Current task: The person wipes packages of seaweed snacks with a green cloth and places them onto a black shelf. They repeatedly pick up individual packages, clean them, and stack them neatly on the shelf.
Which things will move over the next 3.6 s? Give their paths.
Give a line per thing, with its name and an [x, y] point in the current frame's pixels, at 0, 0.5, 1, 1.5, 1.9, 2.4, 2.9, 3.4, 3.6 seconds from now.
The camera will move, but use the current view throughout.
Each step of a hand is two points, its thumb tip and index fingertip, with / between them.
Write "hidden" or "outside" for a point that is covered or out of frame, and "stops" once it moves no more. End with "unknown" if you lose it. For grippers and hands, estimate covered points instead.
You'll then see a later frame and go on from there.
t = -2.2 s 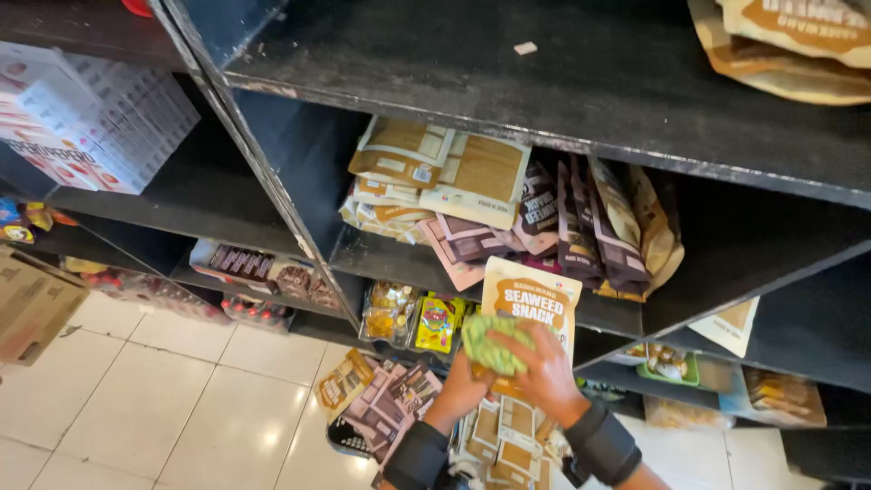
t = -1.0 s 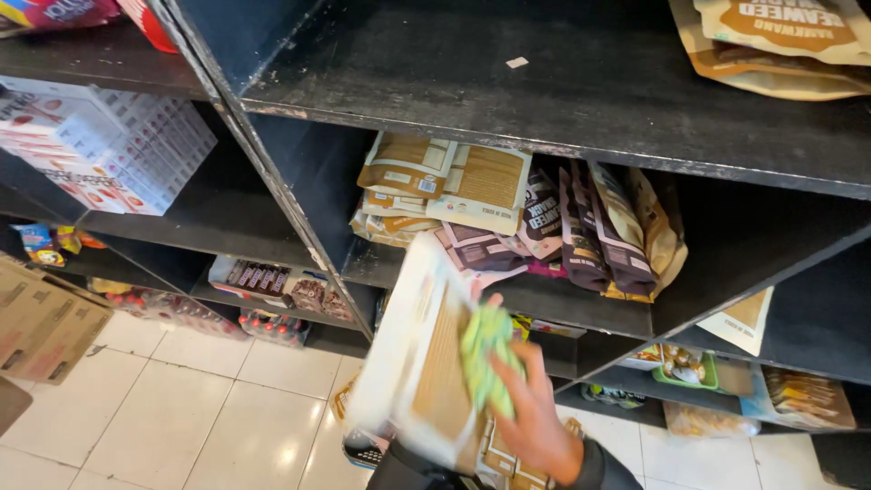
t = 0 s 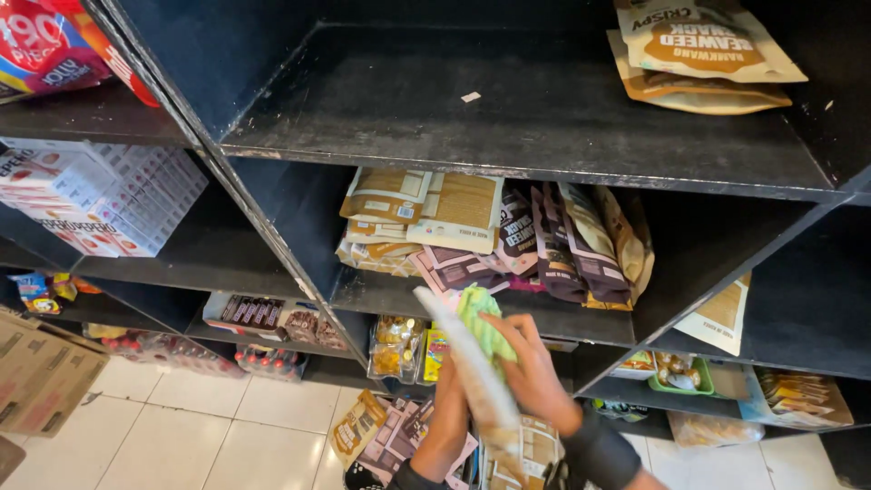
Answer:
green cloth: [483, 321] [494, 328] [506, 335] stops
tan seaweed snack pouch: [470, 367] [491, 337] [545, 373] [656, 355] [636, 335] [664, 56] [678, 12] stops
left hand: [463, 355]/[472, 334] [422, 357]/[415, 350] [457, 352]/[453, 355] [491, 372]/[497, 318] [510, 362]/[535, 359] [640, 219]/[642, 190] [575, 117]/[630, 11] [611, 79]/[673, 41] [597, 87]/[670, 39]
right hand: [503, 358]/[485, 314] [516, 335]/[511, 312] [584, 351]/[571, 333] [761, 290]/[745, 279] [732, 270]/[707, 250] [763, 148]/[757, 97] [722, 48]/[757, 13] [686, 134]/[722, 83] [670, 174]/[673, 154]

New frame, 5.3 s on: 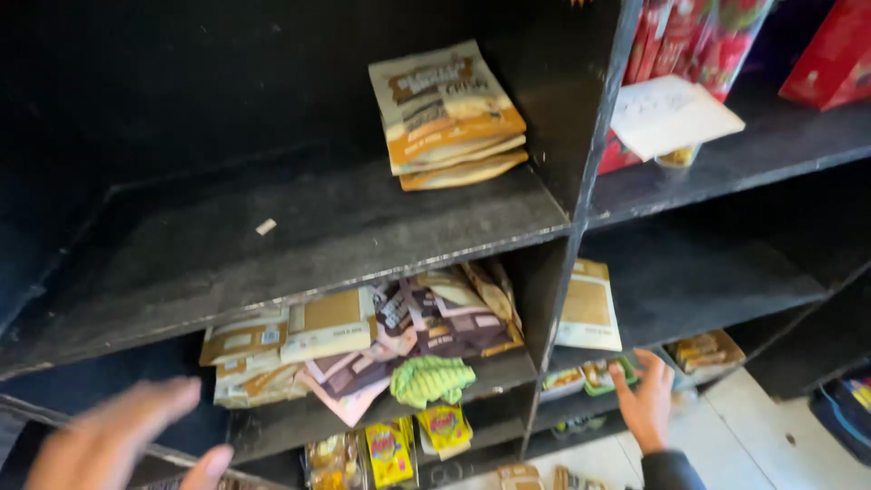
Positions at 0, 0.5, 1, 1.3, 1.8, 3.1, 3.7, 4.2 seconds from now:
green cloth: [430, 380] [430, 380] [430, 380] [430, 380] [430, 380] [377, 361] [388, 455] [443, 377]
tan seaweed snack pouch: [588, 305] [577, 301] [582, 317] [600, 423] [381, 439] [351, 421] [315, 398] [359, 395]
right hand: [611, 367]/[638, 349] [589, 333]/[617, 331] [634, 337]/[638, 341] [659, 379]/[669, 380] [446, 372]/[442, 349] [393, 409]/[363, 369] [404, 469]/[374, 434] [440, 424]/[429, 375]

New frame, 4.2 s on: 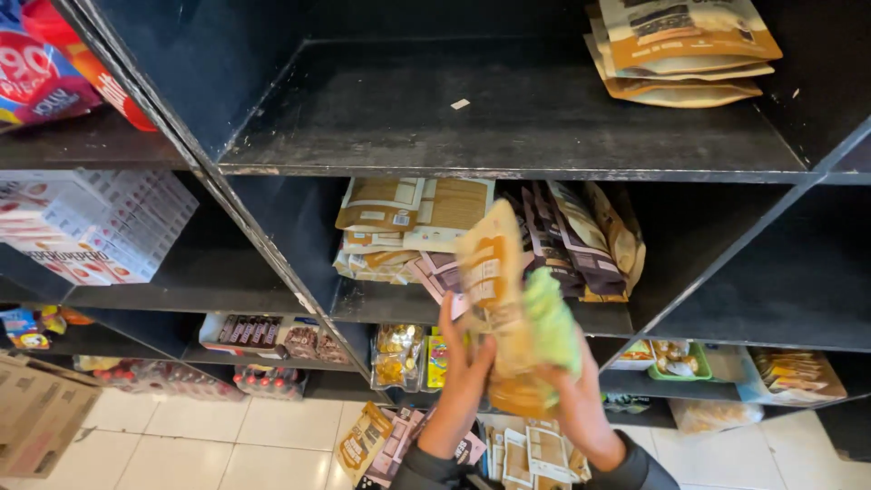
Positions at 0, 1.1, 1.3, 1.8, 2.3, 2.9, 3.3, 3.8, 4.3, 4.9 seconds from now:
green cloth: [551, 324] [544, 299] [540, 282] [532, 307] [537, 303] [544, 297] stops
tan seaweed snack pouch: [501, 306] [498, 308] [416, 320] [442, 310] [478, 296] outside outside outside outside outside
left hand: [494, 338]/[455, 293] [458, 355]/[489, 344] [376, 380]/[394, 364] unknown
right hand: [549, 363]/[547, 316] [538, 331]/[536, 291] [561, 309]/[543, 273] [539, 330]/[523, 295] [548, 404]/[536, 356] outside [722, 184]/[799, 130] [680, 208]/[684, 191] [685, 206]/[687, 190] [691, 209]/[695, 193]

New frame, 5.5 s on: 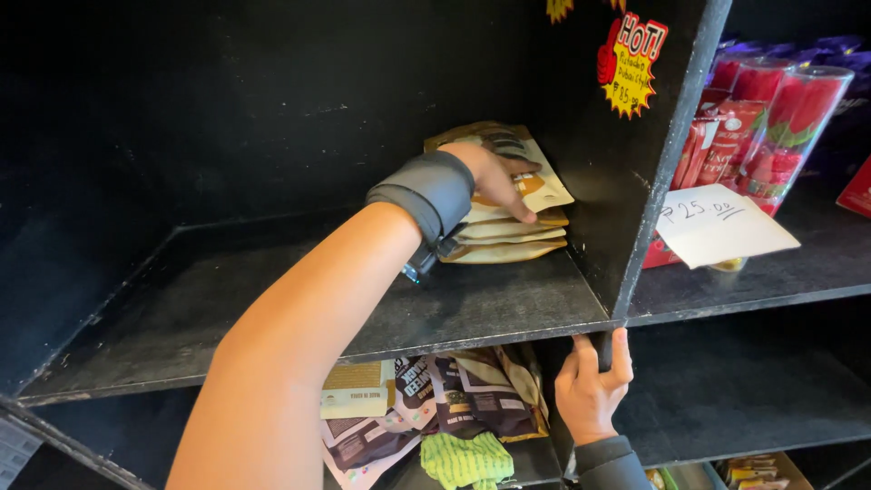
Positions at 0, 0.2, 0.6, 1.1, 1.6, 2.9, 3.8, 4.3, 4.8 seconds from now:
green cloth: [465, 459] [465, 459] [465, 459] [465, 459] [465, 459] [468, 434] outside outside outside
tan seaweed snack pouch: [510, 170] [513, 172] [514, 178] [443, 199] stops
tan seaweed snack pouch: [257, 391] [257, 391] [257, 391] [257, 391] [257, 391] [302, 367] [345, 463] [340, 489] [349, 482]
left hand: [530, 224]/[537, 168] [534, 224]/[528, 167] [518, 203]/[502, 137] [398, 218]/[379, 177] [278, 442]/[271, 413] [290, 363]/[277, 349] outside outside outside
right hand: [581, 348]/[577, 335] [584, 346]/[582, 334] [601, 336]/[597, 327] [589, 335]/[582, 323] [539, 402]/[547, 388] [492, 461]/[486, 433] outside outside outside

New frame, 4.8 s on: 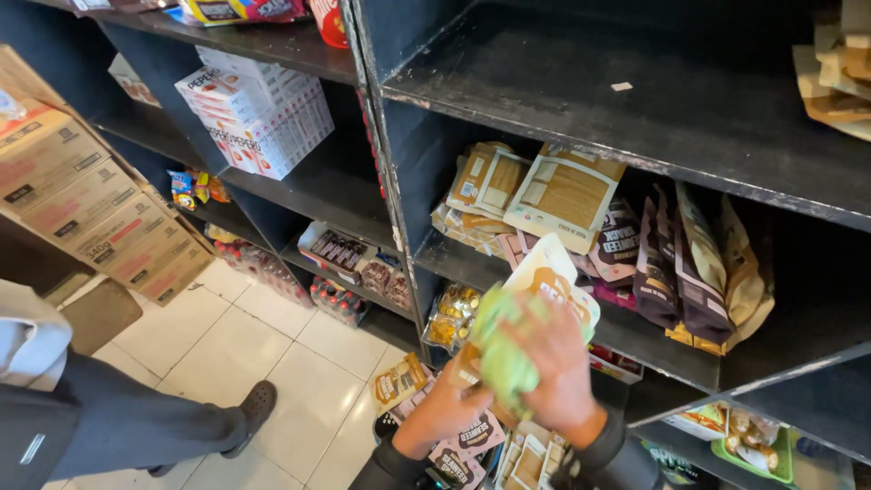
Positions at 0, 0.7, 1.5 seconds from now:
green cloth: [505, 344] [567, 315] [523, 393]
tan seaweed snack pouch: [533, 306] [483, 342] [468, 330]
left hand: [500, 395]/[499, 345] [455, 385]/[454, 357] [451, 333]/[473, 315]
right hand: [503, 364]/[502, 318] [547, 316]/[557, 274] [531, 417]/[508, 357]

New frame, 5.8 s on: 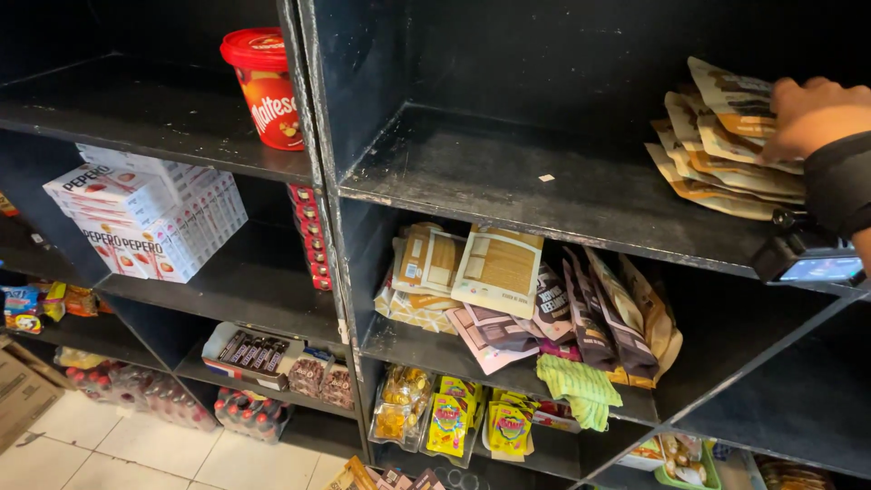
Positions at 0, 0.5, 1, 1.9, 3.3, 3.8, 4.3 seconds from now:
green cloth: [578, 388] [578, 388] [578, 388] [566, 408] [588, 392] [600, 397] [583, 399]
tan seaweed snack pouch: [746, 102] [751, 101] [792, 137] stops
tan seaweed snack pouch: [498, 268] [498, 268] [498, 268] [488, 303] [513, 418] [503, 369] [514, 368]
right hand: [760, 166]/[787, 109] [738, 174]/[769, 115] [765, 267]/[808, 222] [576, 432]/[583, 410] [597, 405]/[588, 370] [583, 396]/[605, 366] [589, 420]/[595, 363]

